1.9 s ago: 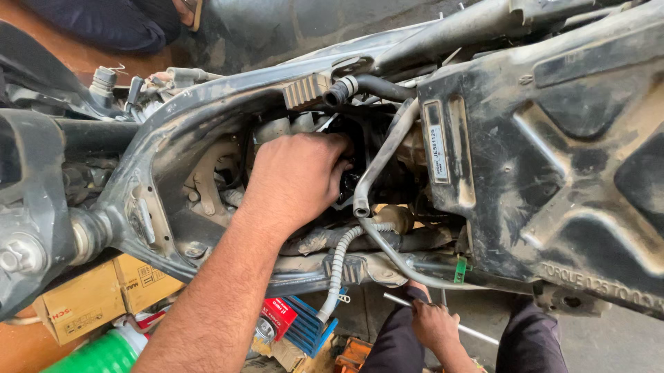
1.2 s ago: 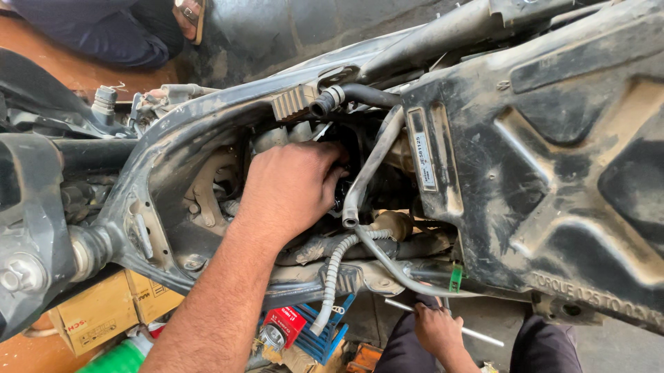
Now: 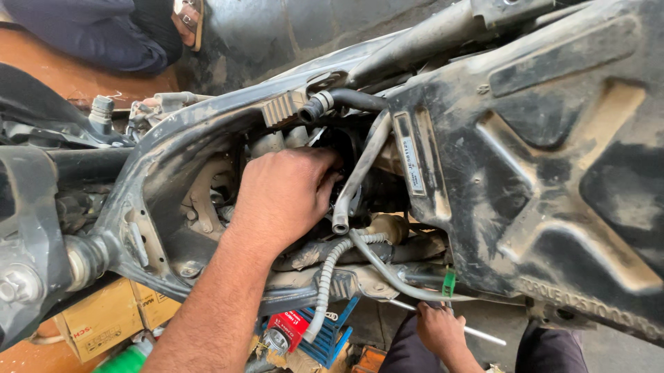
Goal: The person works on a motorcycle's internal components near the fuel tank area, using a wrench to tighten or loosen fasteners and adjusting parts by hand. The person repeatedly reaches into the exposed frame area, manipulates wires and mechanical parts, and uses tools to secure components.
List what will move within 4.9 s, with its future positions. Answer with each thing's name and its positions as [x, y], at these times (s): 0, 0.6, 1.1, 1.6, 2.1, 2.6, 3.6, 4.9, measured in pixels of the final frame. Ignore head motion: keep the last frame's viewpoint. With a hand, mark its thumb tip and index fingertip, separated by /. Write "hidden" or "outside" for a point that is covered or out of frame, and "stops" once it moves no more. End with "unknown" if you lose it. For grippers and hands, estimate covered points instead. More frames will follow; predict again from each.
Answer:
steel T-handle socket wrench: [446, 321] [456, 322] [464, 325] [457, 323] outside outside [22, 242] [238, 156]
left hand: [333, 179]/[330, 174] [350, 208]/[338, 203] [347, 208]/[333, 205] [348, 204]/[332, 202] [343, 208]/[332, 202] [315, 153]/[327, 148] [248, 354]/[253, 333] [180, 140]/[276, 156]
right hand: [423, 316]/[424, 314] [431, 315]/[434, 317] [431, 317]/[434, 312] [430, 317]/[430, 308] outside unknown

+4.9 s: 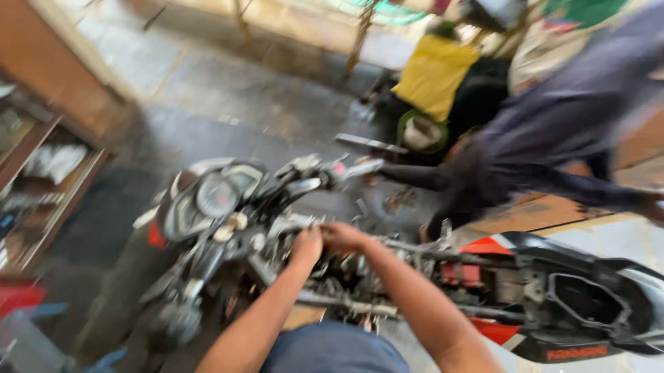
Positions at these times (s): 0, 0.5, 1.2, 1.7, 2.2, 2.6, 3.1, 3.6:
steel T-handle socket wrench: [327, 232] [305, 223] [312, 221] [318, 219] [316, 219] [317, 223] [319, 223] [311, 227]
left hand: [313, 221]/[313, 234] [306, 216]/[307, 220] [317, 215]/[310, 220] [318, 232]/[312, 233] [152, 301]/[153, 306] [197, 354]/[199, 355] [195, 348]/[197, 351] [196, 349]/[199, 350]

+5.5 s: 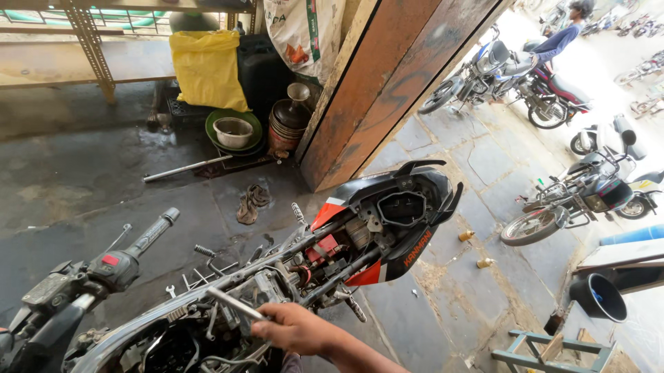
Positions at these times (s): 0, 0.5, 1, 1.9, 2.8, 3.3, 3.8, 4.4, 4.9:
steel T-handle socket wrench: [265, 320] [288, 290] [285, 291] [316, 284] [326, 294] [337, 287] [337, 284] stops
right hand: [255, 329]/[255, 333] [281, 294]/[281, 302] [274, 296]/[276, 297] [299, 281]/[300, 283] [312, 295]/[312, 296] [324, 286]/[323, 288] [324, 285]/[324, 287] stops

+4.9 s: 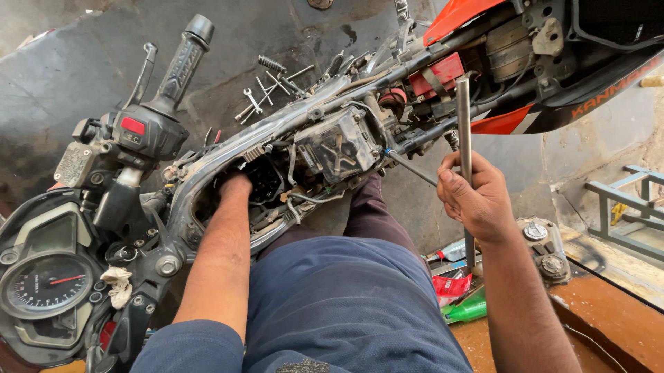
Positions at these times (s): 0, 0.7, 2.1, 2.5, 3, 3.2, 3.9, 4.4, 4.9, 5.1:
steel T-handle socket wrench: [466, 174] [454, 176] [462, 173] [459, 171] [458, 172] [455, 173] [456, 172] [476, 291] [409, 233] [408, 214]
left hand: [246, 183]/[243, 180] [268, 178]/[268, 181] [268, 180]/[270, 180] [270, 186]/[271, 188] [272, 187]/[274, 188] [273, 186]/[275, 188] [275, 185]/[276, 187] [277, 183]/[277, 186] [293, 190]/[288, 192] [298, 196]/[290, 194]
right hand: [446, 173]/[441, 172] [435, 180]/[431, 180] [444, 173]/[441, 172] [442, 171]/[439, 171] [441, 172]/[437, 171] [438, 174]/[435, 173] [441, 172]/[438, 172] [455, 301]/[451, 296] [405, 238]/[406, 235] [402, 215]/[401, 217]

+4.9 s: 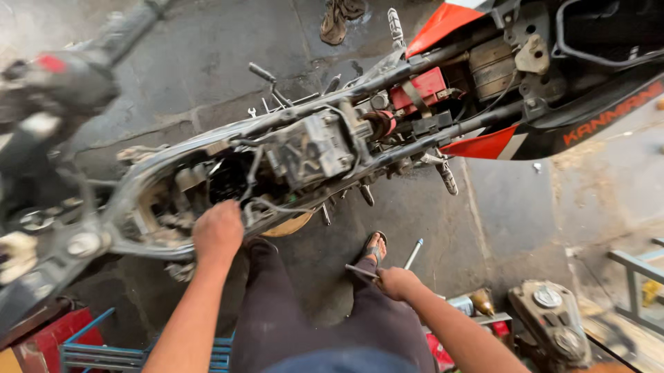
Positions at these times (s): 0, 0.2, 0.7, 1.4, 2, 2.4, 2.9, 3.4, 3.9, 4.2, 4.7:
steel T-handle socket wrench: [386, 278] [393, 257] [357, 224] [357, 224] hidden hidden hidden hidden hidden hidden hidden
small steel spanner: hidden hidden hidden [308, 265] [227, 204] hidden hidden hidden hidden hidden hidden
left hand: [234, 203]/[231, 205] [237, 210]/[230, 208] [211, 207]/[186, 197] [224, 217]/[221, 207] [212, 223]/[209, 213] [184, 203]/[185, 197] [207, 189]/[208, 190] [212, 190]/[208, 192] [211, 192]/[210, 196] [209, 191]/[208, 195] [210, 191]/[209, 190]
right hand: [375, 281]/[378, 278] [383, 256]/[382, 258] [343, 214]/[344, 208] [306, 284]/[307, 286] [238, 212]/[239, 207] [206, 208]/[207, 203] [220, 202]/[216, 194] [224, 207]/[223, 194] [227, 207]/[223, 195] [228, 206]/[229, 196] [224, 211]/[218, 195]

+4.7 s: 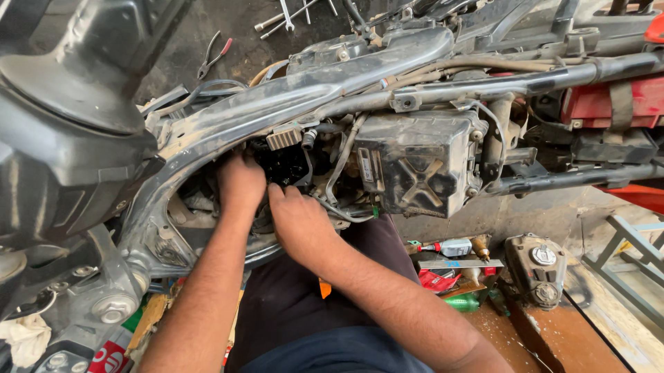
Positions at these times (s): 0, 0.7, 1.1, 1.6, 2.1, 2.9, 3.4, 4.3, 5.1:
left hand: [251, 153]/[246, 146] [271, 169]/[262, 177] [275, 176]/[267, 169] [263, 166]/[259, 170] [267, 163]/[263, 154] [250, 150]/[245, 137] [248, 183]/[243, 166] [230, 163]/[227, 158] [237, 158]/[237, 156]
right hand: [286, 215]/[279, 191] [275, 190]/[287, 190] [266, 186]/[281, 184] [273, 183]/[280, 178] [273, 192]/[273, 170] [266, 157]/[268, 149] [274, 162]/[277, 156] [280, 156]/[281, 140] [283, 163]/[284, 151]

